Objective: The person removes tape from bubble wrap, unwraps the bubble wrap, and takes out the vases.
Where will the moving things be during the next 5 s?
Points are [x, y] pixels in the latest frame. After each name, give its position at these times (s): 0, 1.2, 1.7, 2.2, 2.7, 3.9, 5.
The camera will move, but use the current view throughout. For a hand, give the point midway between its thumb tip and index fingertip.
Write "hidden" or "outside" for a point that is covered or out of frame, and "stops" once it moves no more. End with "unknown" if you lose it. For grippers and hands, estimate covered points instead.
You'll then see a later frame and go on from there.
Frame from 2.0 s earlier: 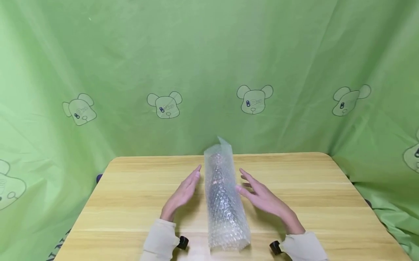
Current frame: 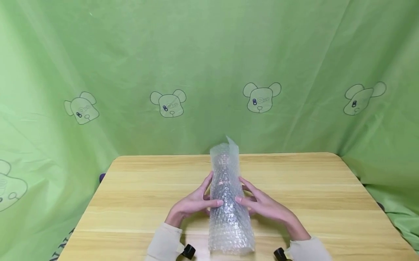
right hand: [249, 186] [233, 181] [231, 183] [231, 184] [232, 184] [239, 182] [261, 187]

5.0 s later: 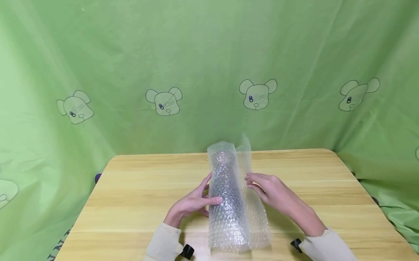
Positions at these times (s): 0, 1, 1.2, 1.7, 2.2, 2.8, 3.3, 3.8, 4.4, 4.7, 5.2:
left hand: [226, 184] [226, 184] [225, 184] [226, 184] [225, 184] [226, 184] [225, 185] [228, 183] [241, 191] [239, 193] [230, 192]
right hand: [258, 184] [275, 190] [275, 192] [276, 193] [277, 183] [266, 194] [264, 199] unknown

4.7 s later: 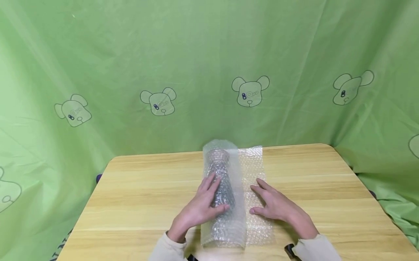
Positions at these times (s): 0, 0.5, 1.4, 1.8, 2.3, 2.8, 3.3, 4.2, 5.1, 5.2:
clear bubble wrap sheet: [234, 195] [232, 194] [231, 194] [230, 194] [229, 194] [225, 194] [219, 195] [211, 196] [207, 197] [207, 197]
left hand: [233, 189] [224, 189] [240, 200] [236, 198] [229, 193] [211, 193] [187, 191] [158, 193] [184, 197] [184, 197]

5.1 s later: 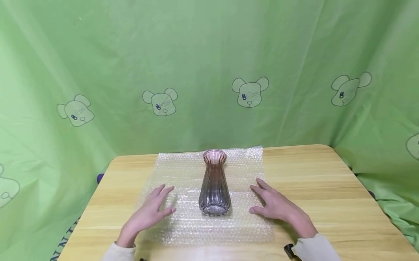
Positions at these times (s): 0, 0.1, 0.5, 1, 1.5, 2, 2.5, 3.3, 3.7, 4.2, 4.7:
clear bubble wrap sheet: [208, 196] [207, 196] [207, 195] [207, 195] [207, 195] [207, 195] [207, 195] [207, 195] [211, 198] [216, 203] [216, 206]
ribbed pink and gray glass vase: [215, 184] [215, 184] [215, 184] [215, 184] [215, 184] [215, 184] [215, 184] [215, 184] [218, 182] [222, 166] [220, 149]
left hand: [184, 196] [185, 196] [185, 198] [185, 202] [185, 198] [185, 196] [186, 197] [187, 198] [190, 200] [195, 204] [196, 205]

